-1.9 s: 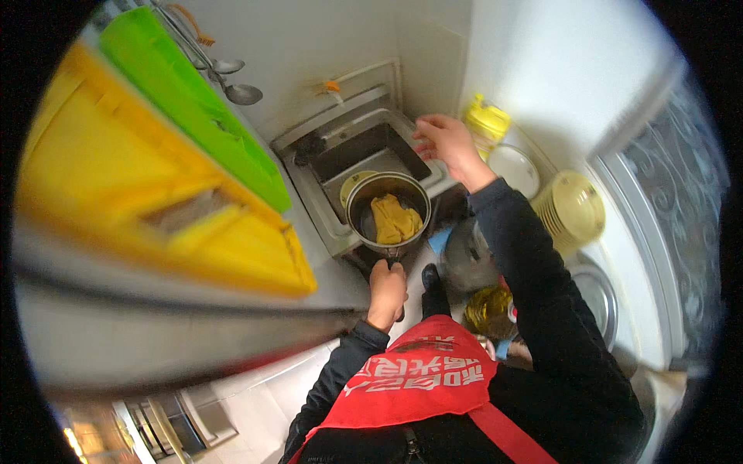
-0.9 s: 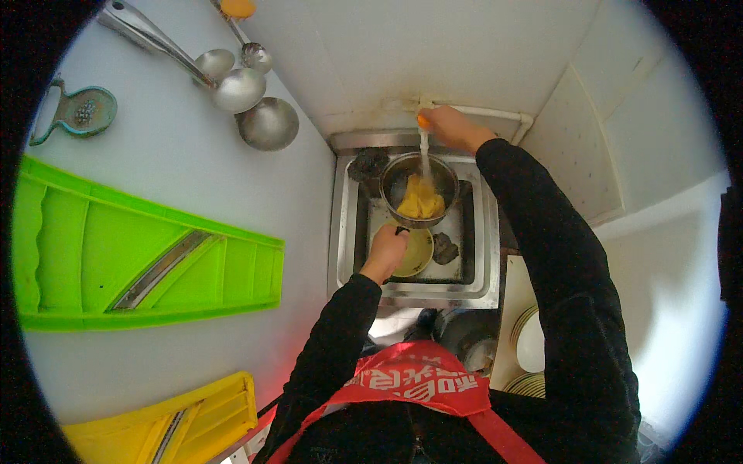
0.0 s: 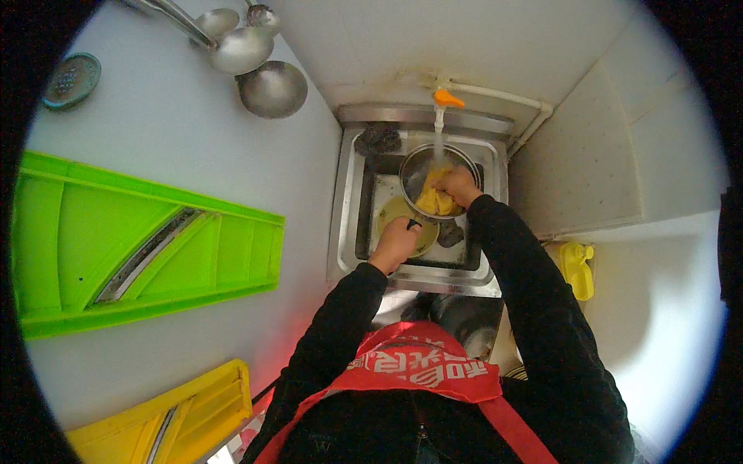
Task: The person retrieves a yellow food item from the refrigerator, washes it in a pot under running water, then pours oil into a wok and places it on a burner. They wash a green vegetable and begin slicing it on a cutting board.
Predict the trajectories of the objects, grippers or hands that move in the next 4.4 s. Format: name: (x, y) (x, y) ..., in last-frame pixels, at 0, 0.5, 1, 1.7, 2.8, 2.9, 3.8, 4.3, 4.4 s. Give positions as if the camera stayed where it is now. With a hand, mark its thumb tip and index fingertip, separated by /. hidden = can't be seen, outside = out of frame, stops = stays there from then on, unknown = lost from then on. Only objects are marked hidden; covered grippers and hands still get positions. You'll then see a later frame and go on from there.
steel saucepan with black handle: (440, 182) (440, 180) (440, 185) (440, 181) (443, 176) (443, 176) (436, 187) (435, 220) (433, 227)
yellow food item: (437, 194) (439, 195) (443, 199) (443, 201) (448, 196) (448, 196) (431, 212) (427, 241) (425, 248)
left hand: (418, 228)/(415, 234) (420, 227)/(419, 233) (421, 229)/(418, 233) (420, 227)/(418, 229) (422, 220)/(421, 224) (422, 220)/(420, 224) (415, 241)/(408, 244) (407, 276)/(399, 276) (404, 285)/(397, 284)
right hand: (432, 182)/(433, 178) (439, 164)/(444, 166) (434, 169)/(438, 155) (439, 146)/(430, 148) (435, 105)/(440, 98) (434, 105)/(439, 97) (431, 196)/(440, 181) (430, 216)/(447, 195) (428, 223)/(445, 198)

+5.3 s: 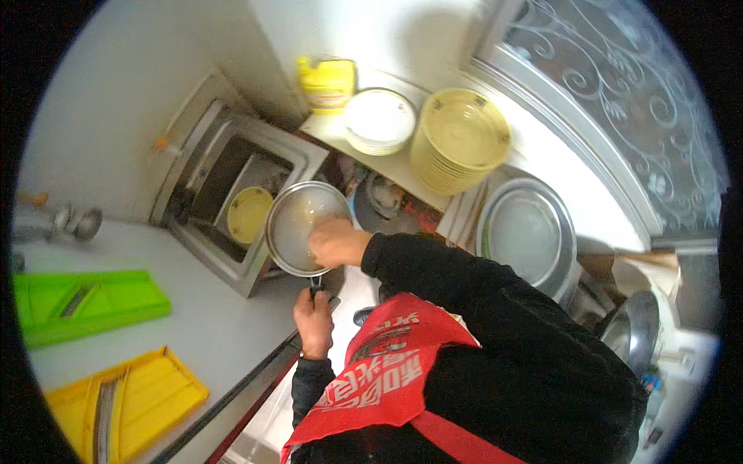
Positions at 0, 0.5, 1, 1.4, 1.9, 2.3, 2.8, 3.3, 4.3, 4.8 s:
steel saucepan with black handle: (309, 229) (365, 242) (436, 320) (475, 395) (487, 463) outside outside outside hidden hidden
yellow food item: (316, 226) (362, 270) (419, 340) (456, 405) (473, 463) outside outside outside hidden hidden
left hand: (322, 293)/(324, 302) (346, 307)/(343, 316) (384, 356)/(373, 358) (430, 411)/(416, 405) (475, 454)/(471, 451) outside outside outside (557, 455)/(553, 452) (578, 436)/(575, 434)
right hand: (325, 255)/(325, 251) (364, 259)/(363, 242) (438, 360)/(443, 357) (497, 445)/(515, 442) outside outside outside outside outside outside

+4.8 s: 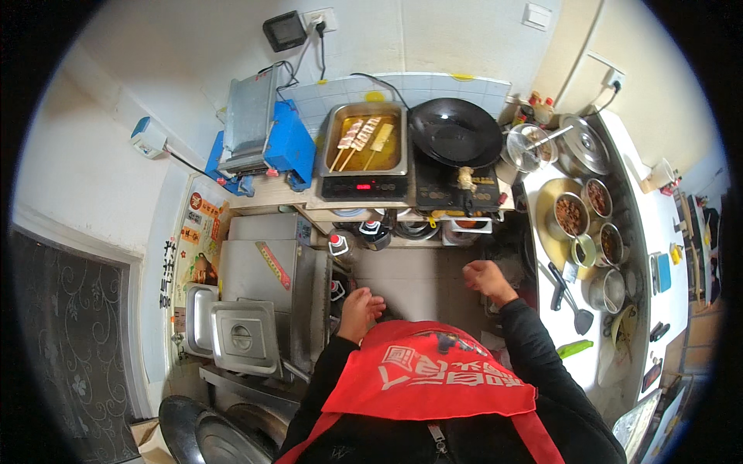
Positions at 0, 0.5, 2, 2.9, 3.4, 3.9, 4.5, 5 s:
left hand: (368, 292)/(371, 290) (354, 269)/(356, 267) (355, 313)/(352, 311) (371, 308)/(367, 308) (376, 315)/(372, 315) (377, 322)/(373, 323) (374, 325)/(371, 326) (368, 338)/(366, 339)
right hand: (466, 268)/(465, 274) (450, 248)/(449, 255) (475, 222)/(477, 238) (503, 200)/(509, 209) (460, 189)/(456, 194) (463, 187)/(460, 195) (469, 190)/(470, 198) (451, 165)/(452, 156)

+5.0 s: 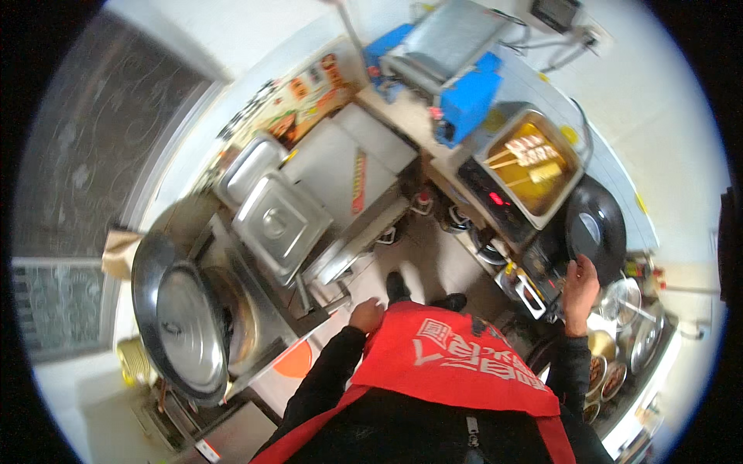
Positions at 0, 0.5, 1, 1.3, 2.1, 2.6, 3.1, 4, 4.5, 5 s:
black wok with wrapped handle: (596, 226) (596, 226) hidden hidden hidden hidden hidden (594, 233) (589, 225) (577, 207)
left hand: (380, 306)/(377, 302) (389, 346)/(383, 338) (327, 433)/(311, 429) (361, 414)/(345, 406) outside outside (377, 431)/(376, 425) (353, 388)/(351, 379) (349, 383)/(347, 372) (361, 375)/(360, 359)
right hand: (573, 263)/(580, 257) (482, 246)/(476, 222) (393, 346)/(377, 332) (363, 391)/(352, 378) (330, 405)/(322, 403) (340, 414)/(332, 410) (370, 415)/(371, 402) (554, 296)/(554, 301) (561, 263)/(560, 271) (541, 316)/(540, 319)

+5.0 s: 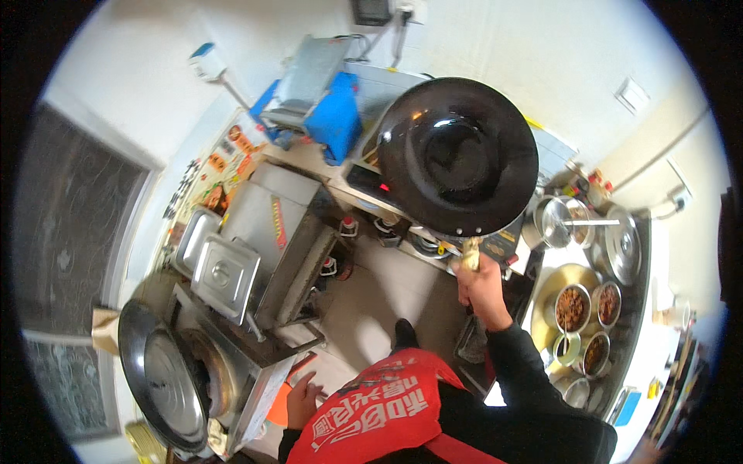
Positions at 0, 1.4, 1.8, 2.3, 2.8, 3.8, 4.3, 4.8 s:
black wok with wrapped handle: (457, 157) outside outside outside outside outside outside outside
small trash bin with pink liner: (253, 423) (253, 423) (253, 423) (253, 423) (251, 420) (241, 457) stops
left hand: (318, 384)/(316, 371) outside outside outside outside outside outside outside
right hand: (454, 263)/(458, 267) outside outside (281, 411)/(286, 413) (269, 406)/(270, 408) (240, 442)/(241, 439) (198, 411)/(197, 403) (201, 414)/(194, 407)

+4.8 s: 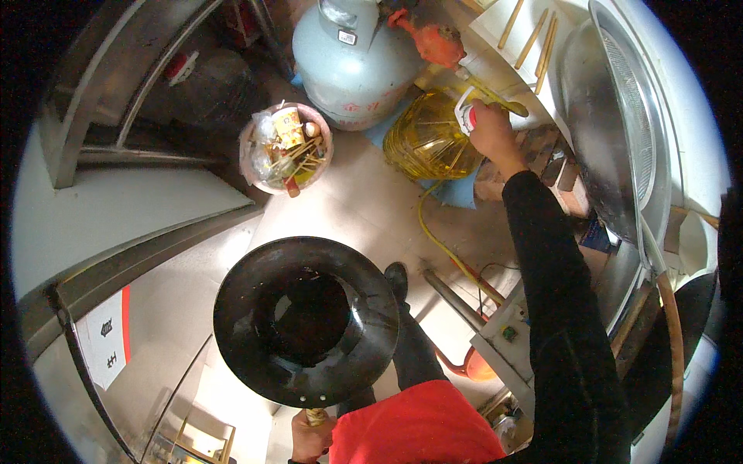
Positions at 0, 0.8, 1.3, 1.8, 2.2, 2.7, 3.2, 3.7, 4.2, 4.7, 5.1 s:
black wok with wrapped handle: (305, 321) (312, 329) (304, 326) (314, 324) (327, 312) (347, 282) (356, 264) (361, 257) (352, 257) (338, 272) (334, 279)
large cooking oil jug: (432, 136) (432, 136) (432, 136) (432, 136) (432, 136) (441, 147) (432, 155) (424, 167) (417, 180) (390, 205) (378, 214)
red oil jug cap: (475, 115) (477, 109) (514, 277) (606, 326) (610, 332) hidden hidden hidden hidden hidden hidden
left hand: (334, 417)/(330, 414) (330, 424)/(326, 425) (318, 429)/(310, 428) (311, 432)/(306, 428) (337, 410)/(332, 407) (362, 366)/(356, 367) (373, 345)/(371, 340) (382, 333)/(380, 329) (377, 329)/(375, 327) (371, 339)/(369, 336) (368, 343)/(366, 339)
right hand: (465, 118)/(478, 104) (474, 119)/(475, 99) (506, 279)/(538, 280) (612, 331)/(615, 338) (480, 169)/(500, 152) (494, 112)/(499, 111) (481, 126)/(492, 127) (471, 150)/(480, 156) (466, 206)/(462, 193) (408, 230)/(415, 230) (387, 242)/(391, 247)

